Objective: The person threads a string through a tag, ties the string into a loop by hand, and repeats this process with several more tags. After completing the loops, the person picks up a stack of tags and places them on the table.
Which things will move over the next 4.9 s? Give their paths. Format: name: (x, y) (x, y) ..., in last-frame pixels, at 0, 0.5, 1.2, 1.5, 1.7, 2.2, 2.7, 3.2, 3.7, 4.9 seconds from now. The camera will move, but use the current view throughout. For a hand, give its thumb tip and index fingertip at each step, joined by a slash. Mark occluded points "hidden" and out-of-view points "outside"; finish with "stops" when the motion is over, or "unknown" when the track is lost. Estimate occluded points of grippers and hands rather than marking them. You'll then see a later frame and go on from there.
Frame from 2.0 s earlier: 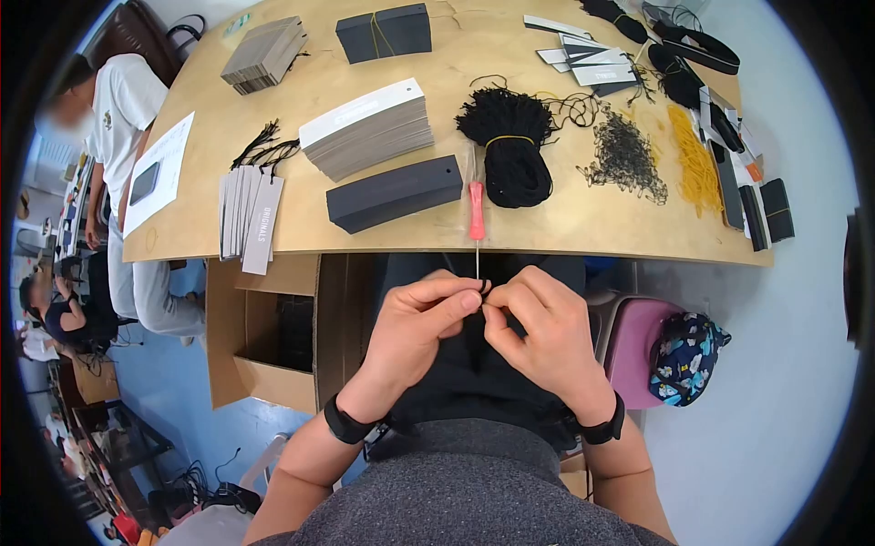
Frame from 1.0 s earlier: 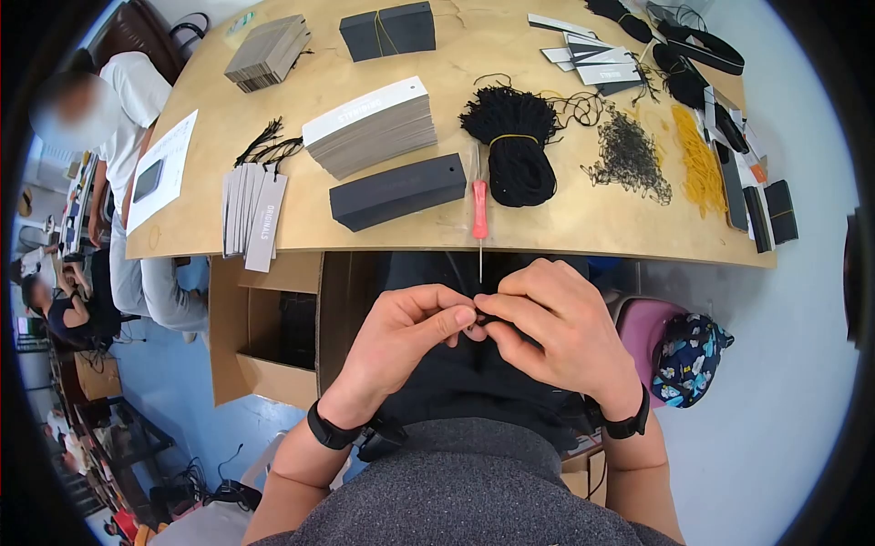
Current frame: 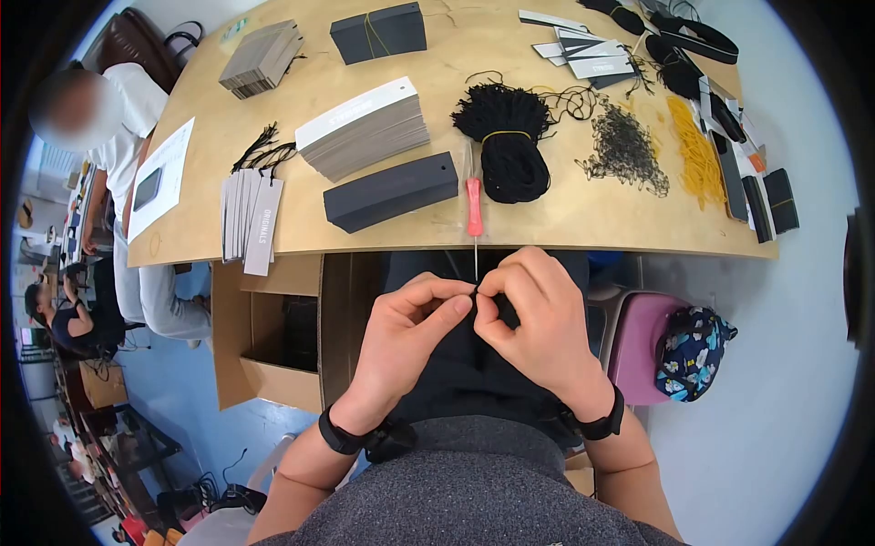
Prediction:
black string: (474, 295) (494, 295) (476, 301) (493, 310) (509, 324) (507, 330) (508, 338) (503, 339) (490, 317) (481, 299)
light grey paper tag: (355, 108) (355, 108) (355, 108) (355, 108) (377, 97) (415, 173) (410, 165) (456, 284) (463, 267) (444, 313)
left hand: (466, 303)/(474, 289) (461, 301)/(474, 284) (462, 307)/(475, 276) (388, 125)/(386, 91) (384, 105)/(373, 85) (417, 188)/(414, 156) (412, 180)/(404, 148) (460, 301)/(458, 265) (472, 284)/(471, 276) (448, 322)/(455, 304)
right hand: (487, 297)/(496, 291) (516, 302)/(526, 289) (480, 316)/(475, 293) (504, 316)/(508, 314) (516, 329)/(521, 327) (515, 335)/(518, 332) (515, 344)/(521, 339) (515, 342)/(517, 342) (498, 325)/(503, 326) (500, 309)/(494, 283)

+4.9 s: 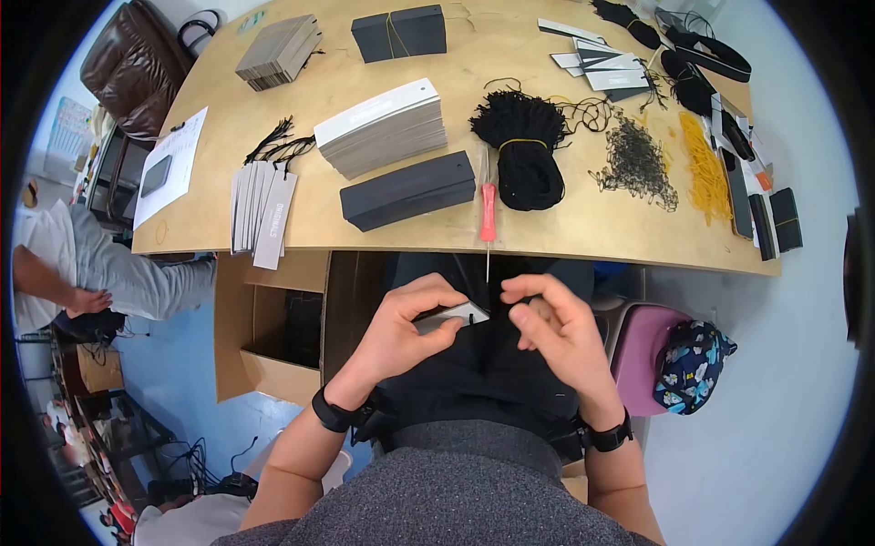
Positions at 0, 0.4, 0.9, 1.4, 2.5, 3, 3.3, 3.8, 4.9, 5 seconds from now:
black string: (492, 303) (492, 304) (496, 333) (472, 324) (270, 117) (312, 125) (312, 125) (312, 125) hidden hidden
light grey paper tag: (457, 315) (456, 317) (456, 324) (453, 313) (270, 201) (283, 219) stops
black string: hidden hidden hidden hidden hidden hidden (543, 205) (496, 271) (488, 298) (496, 282)
left hand: (458, 324)/(466, 307) (455, 322)/(471, 307) (453, 331)/(467, 314) (455, 324)/(464, 308) (256, 201)/(253, 153) (312, 257)/(318, 219) (451, 310)/(475, 292) (489, 251)/(516, 258) (462, 279)/(477, 275) (470, 285)/(484, 279)
right hand: (510, 313)/(505, 288) (507, 296)/(501, 281) (519, 311)/(514, 347) (473, 336)/(477, 326) (497, 360)/(478, 338) (548, 210)/(552, 198) (545, 222)/(553, 210) (477, 360)/(479, 357) (509, 318)/(509, 305) (509, 305)/(506, 288)

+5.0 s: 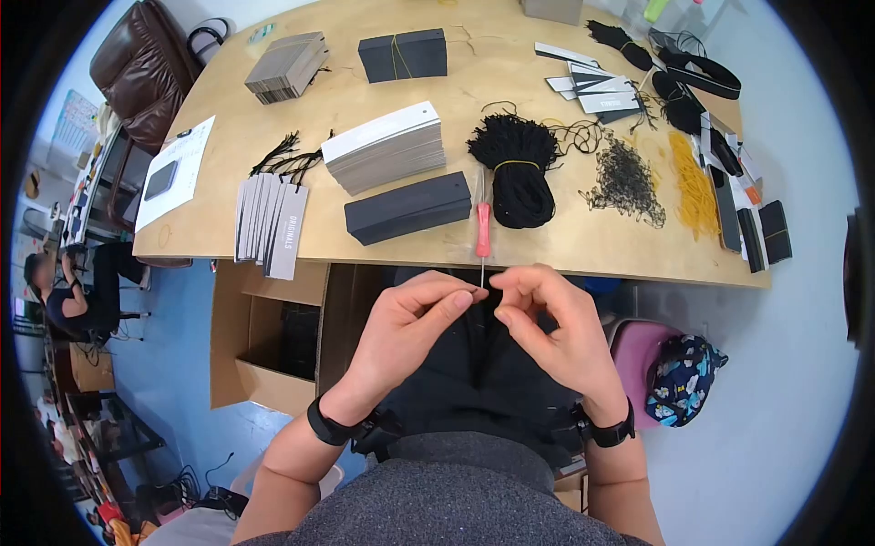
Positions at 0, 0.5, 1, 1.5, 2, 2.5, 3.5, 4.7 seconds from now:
black string: (489, 293) (492, 304) (496, 310) (493, 309) (489, 300) (491, 297) (477, 297) (508, 315)
small safety pin: hidden hidden hidden (592, 197) (591, 212) (498, 293) (546, 254) (565, 218)
left hand: (465, 296)/(478, 291) (485, 318)/(490, 307) (488, 310)/(491, 304) (485, 310)/(490, 307) (480, 301)/(487, 299) (481, 303)/(483, 295) (470, 302)/(478, 297) (490, 317)/(493, 317)
right hand: (501, 315)/(498, 299) (499, 306)/(499, 295) (592, 214)/(598, 214) (595, 202)/(599, 205) (591, 216)/(592, 220) (510, 283)/(504, 308) (549, 261)/(552, 261) (521, 311)/(528, 302)

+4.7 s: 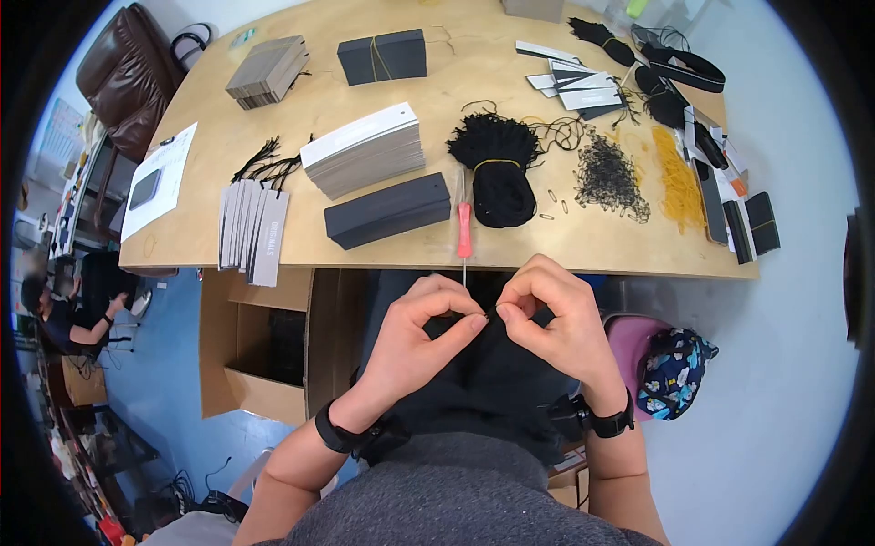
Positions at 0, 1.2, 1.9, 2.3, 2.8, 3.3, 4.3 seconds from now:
black string: (491, 315) (473, 289) (473, 292) (469, 301) (470, 309) (457, 299) (469, 310)
small safety pin: (545, 216) (477, 289) (475, 294) (469, 305) (470, 310) (452, 315) hidden
left hand: (473, 318)/(476, 318) (460, 298)/(467, 294) (460, 301)/(467, 299) (460, 305)/(468, 302) (460, 311)/(465, 309) (440, 302)/(452, 293) (453, 316)/(457, 304)
right hand: (504, 311)/(511, 302) (488, 283)/(480, 307) (487, 288)/(481, 314) (480, 307)/(486, 303) (486, 314)/(494, 303) (468, 318)/(474, 313) (472, 323)/(483, 311)

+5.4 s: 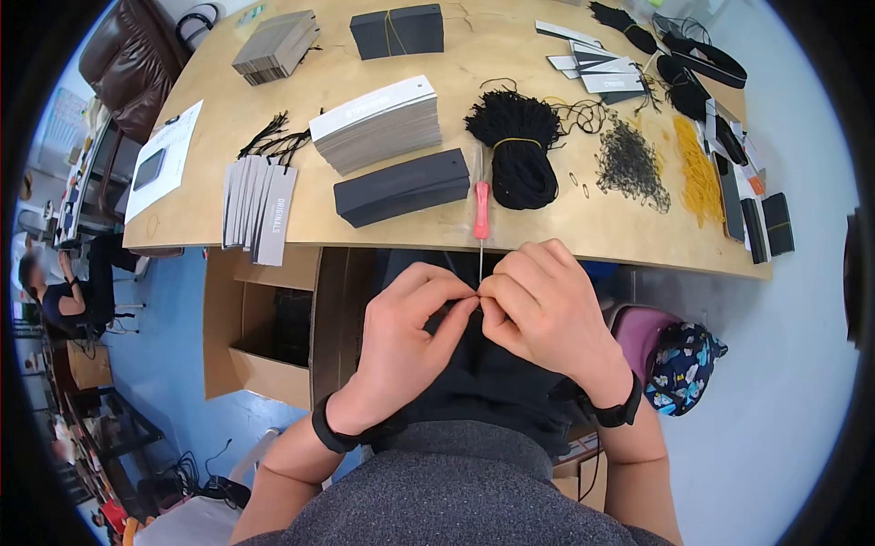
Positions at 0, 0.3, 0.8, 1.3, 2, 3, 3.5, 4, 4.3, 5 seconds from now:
black string: (479, 296) (474, 292) (489, 305) (546, 339) (500, 344) (513, 330) (516, 336) (481, 281) (483, 300) (475, 301)
light grey paper tag: (372, 105) (372, 105) (372, 105) (372, 105) (372, 105) (426, 170) (468, 286) (465, 274) (466, 285) (435, 317)
left hand: (472, 301)/(470, 294) (465, 291)/(467, 290) (461, 316)/(477, 303) (432, 361)/(443, 335) (424, 287)/(437, 259) (424, 183)/(422, 151) (465, 304)/(472, 267) (471, 287)/(473, 267) (464, 295)/(471, 276) (435, 327)/(451, 308)
right hand: (492, 303)/(489, 289) (492, 301)/(497, 287) (508, 309)/(518, 308) (558, 344)/(567, 342) (506, 359)/(509, 361) (520, 332)/(525, 334) (524, 337)/(528, 338) (495, 295)/(497, 297) (498, 302)/(493, 310) (511, 299)/(499, 283)

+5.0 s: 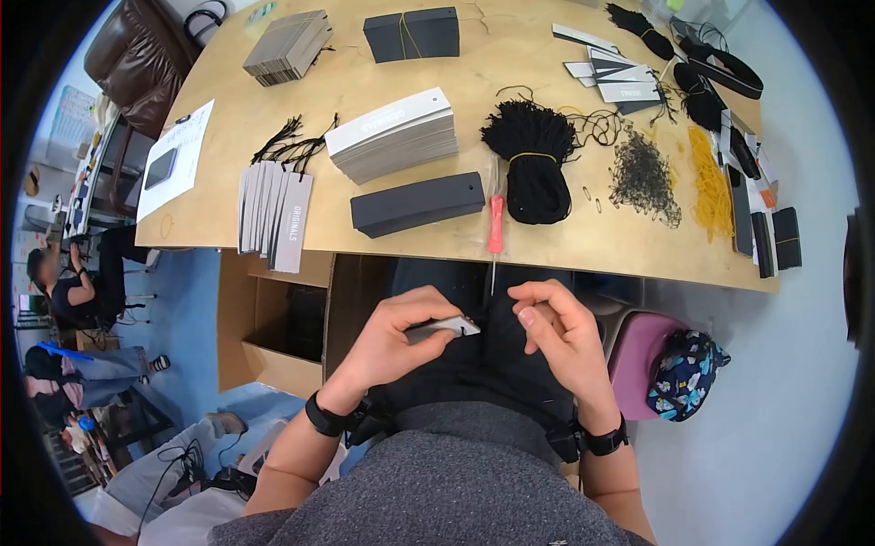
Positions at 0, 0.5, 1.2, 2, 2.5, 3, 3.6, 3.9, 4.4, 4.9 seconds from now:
black string: (487, 313) (480, 322) (478, 338) (536, 359) (553, 283) (325, 129) (313, 133) stops
light grey paper tag: (448, 328) (453, 336) (458, 329) (458, 346) (448, 307) (296, 201) (280, 209) stops
black string: hidden hidden hidden hidden hidden hidden hidden (550, 218) (529, 293) (475, 271)
left hand: (448, 337)/(463, 321) (451, 346)/(469, 333) (461, 337)/(475, 324) (459, 350)/(480, 324) (432, 311)/(458, 246) (283, 202)/(283, 155) (297, 243)/(293, 211) (446, 318)/(461, 305) (506, 288)/(538, 297) (461, 268)/(488, 268)
right hand: (521, 314)/(510, 297) (496, 311)/(490, 293) (483, 353)/(483, 332) (577, 320)/(568, 326) (596, 290)/(570, 279) (578, 317)/(557, 305) (555, 230)/(557, 217) (560, 220)/(563, 216) (530, 303)/(527, 300) (445, 392)/(449, 382)

